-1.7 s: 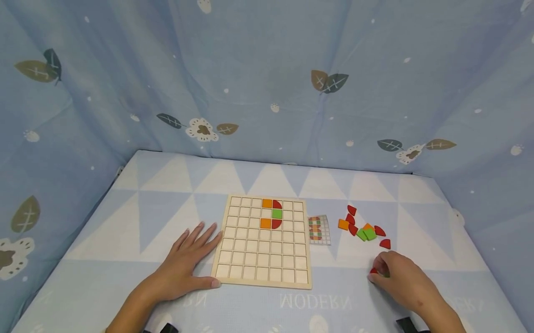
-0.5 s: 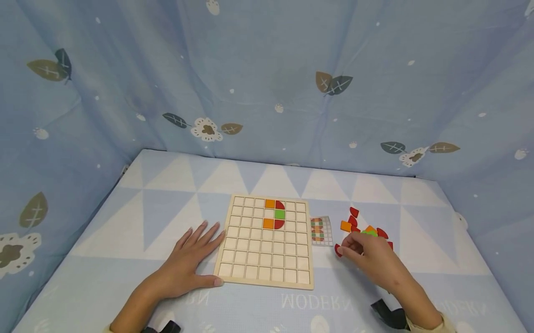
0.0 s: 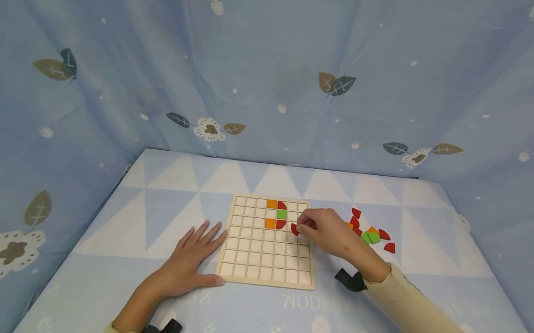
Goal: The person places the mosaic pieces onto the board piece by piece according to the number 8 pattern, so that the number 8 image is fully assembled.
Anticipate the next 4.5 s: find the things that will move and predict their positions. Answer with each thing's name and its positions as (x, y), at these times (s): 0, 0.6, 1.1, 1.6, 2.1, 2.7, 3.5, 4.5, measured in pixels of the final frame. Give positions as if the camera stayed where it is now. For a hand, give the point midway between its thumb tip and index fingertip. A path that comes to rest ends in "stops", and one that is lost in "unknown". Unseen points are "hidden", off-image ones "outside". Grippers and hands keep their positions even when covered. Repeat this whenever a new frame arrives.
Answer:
red quarter-circle tile: (295, 229) (262, 219) stops
right hand: (295, 231) (263, 217) (260, 218) (255, 222) (256, 223) (257, 224) (301, 204) (346, 229)

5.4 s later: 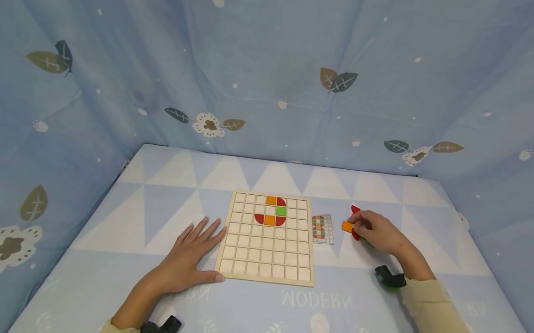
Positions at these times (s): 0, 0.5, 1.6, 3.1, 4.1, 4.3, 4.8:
green square tile: hidden hidden (377, 244) (282, 201) (259, 209) stops
right hand: (351, 227) (359, 225) (373, 245) (283, 200) (261, 205) (269, 203) (330, 203)

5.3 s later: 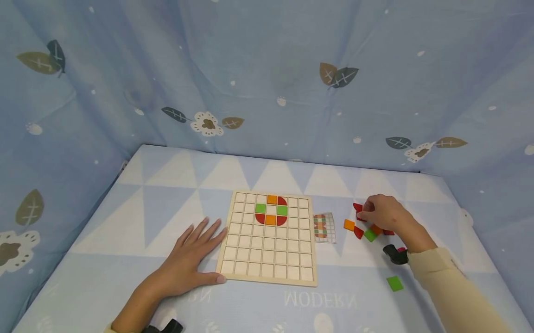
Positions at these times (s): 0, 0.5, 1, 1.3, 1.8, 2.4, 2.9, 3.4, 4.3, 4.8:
red quarter-circle tile: (360, 216) (359, 217) (359, 217) (359, 216) (332, 197) (278, 189) (262, 195) (261, 199) stops
right hand: (360, 216) (359, 221) (359, 219) (359, 217) (333, 198) (278, 188) (259, 191) (257, 197) (276, 205) (340, 221)

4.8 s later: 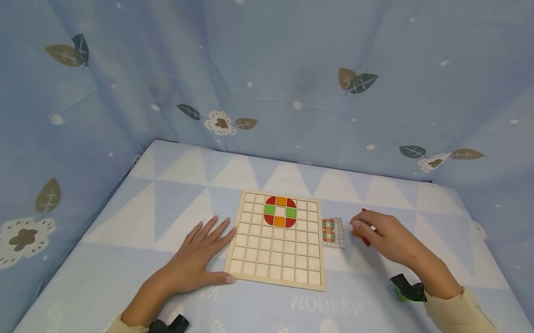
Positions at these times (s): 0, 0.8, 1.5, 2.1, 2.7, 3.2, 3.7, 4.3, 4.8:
orange square tile: hidden (386, 238) (384, 239) (387, 241) (331, 225) (288, 224) (278, 233) stops
right hand: (350, 228) (378, 242) (385, 242) (386, 243) (334, 225) (290, 225) (278, 231) (279, 232) (334, 238)

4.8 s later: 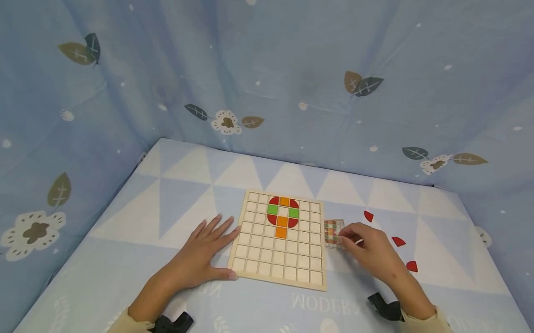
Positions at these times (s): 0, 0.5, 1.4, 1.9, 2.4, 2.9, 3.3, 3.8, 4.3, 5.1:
red quarter-circle tile: (399, 241) (399, 241) (398, 241) (399, 248) (384, 242) (334, 230) (303, 228) (292, 233) stops
right hand: (337, 239) (387, 245) (399, 244) (402, 249) (388, 243) (339, 230) (303, 227) (293, 232) (290, 234) (291, 236)

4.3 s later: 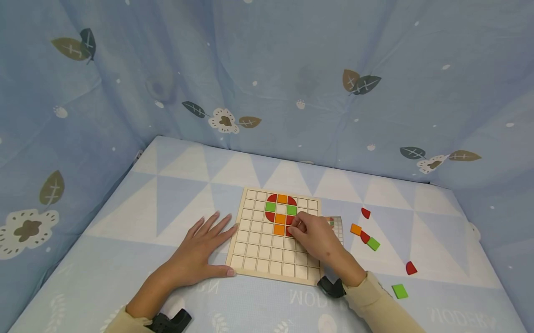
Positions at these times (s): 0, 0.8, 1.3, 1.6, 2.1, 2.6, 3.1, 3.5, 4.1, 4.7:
green square tile: (374, 244) (374, 244) (374, 244) (374, 244) (374, 244) (374, 244) (372, 245) (372, 248) (345, 241) (299, 239)
right hand: (288, 231) (289, 233) (333, 228) (357, 240) (387, 258) (375, 252) (374, 249) (376, 252) (349, 244) (302, 241)

